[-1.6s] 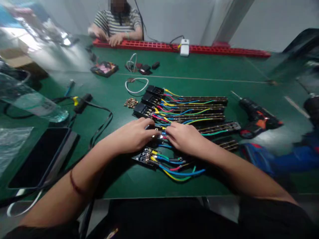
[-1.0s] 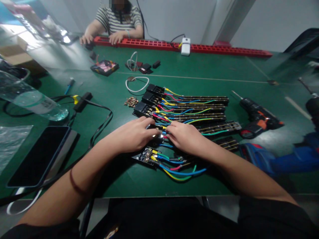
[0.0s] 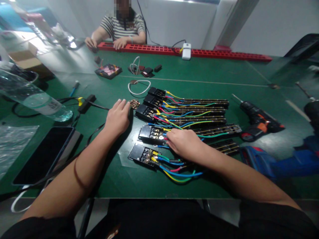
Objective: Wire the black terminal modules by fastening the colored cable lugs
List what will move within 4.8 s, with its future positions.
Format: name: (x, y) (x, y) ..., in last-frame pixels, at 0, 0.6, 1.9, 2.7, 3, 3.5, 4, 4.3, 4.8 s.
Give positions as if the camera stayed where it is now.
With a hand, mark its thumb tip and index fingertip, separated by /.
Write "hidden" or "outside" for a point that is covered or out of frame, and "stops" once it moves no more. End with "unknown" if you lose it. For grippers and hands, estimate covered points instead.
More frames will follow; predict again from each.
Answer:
small brass screw: hidden hidden (144, 118) (162, 134) stops
left hand: (127, 115)/(131, 103) (129, 114)/(133, 106) (143, 118)/(144, 115) (160, 134)/(161, 135) stops

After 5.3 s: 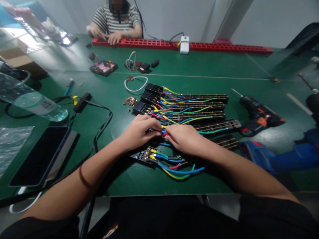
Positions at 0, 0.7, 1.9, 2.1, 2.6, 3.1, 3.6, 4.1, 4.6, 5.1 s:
left hand: (161, 132)/(161, 130) (155, 140)/(158, 133) (151, 141)/(159, 134) (149, 137)/(159, 135) (148, 135)/(158, 135) stops

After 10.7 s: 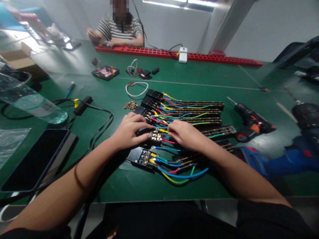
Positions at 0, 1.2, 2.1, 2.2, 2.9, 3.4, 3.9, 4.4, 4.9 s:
small brass screw: hidden hidden (127, 108) (133, 109) (155, 128) stops
left hand: (151, 135)/(153, 128) (126, 116)/(132, 108) (127, 112)/(129, 110) (130, 112)/(134, 110) (153, 129)/(158, 127) (156, 131)/(157, 130) stops

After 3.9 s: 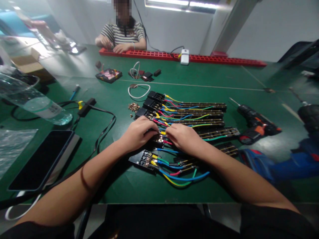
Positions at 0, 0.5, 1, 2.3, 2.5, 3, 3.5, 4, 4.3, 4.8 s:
left hand: (157, 131)/(158, 131) (156, 131)/(158, 130) (156, 131)/(157, 131) (157, 132)/(158, 133) (157, 132)/(158, 133) (157, 132)/(158, 133) (157, 133)/(159, 133) (158, 133)/(160, 133) (158, 132)/(160, 134) (151, 135)/(154, 128)

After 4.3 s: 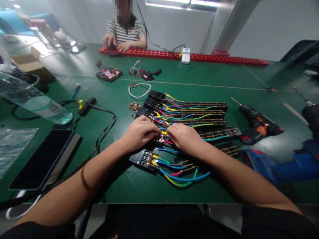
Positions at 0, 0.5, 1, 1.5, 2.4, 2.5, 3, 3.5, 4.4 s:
left hand: (158, 132)/(161, 134) (152, 135)/(155, 127) (150, 141)/(156, 130) (150, 140)/(158, 132) stops

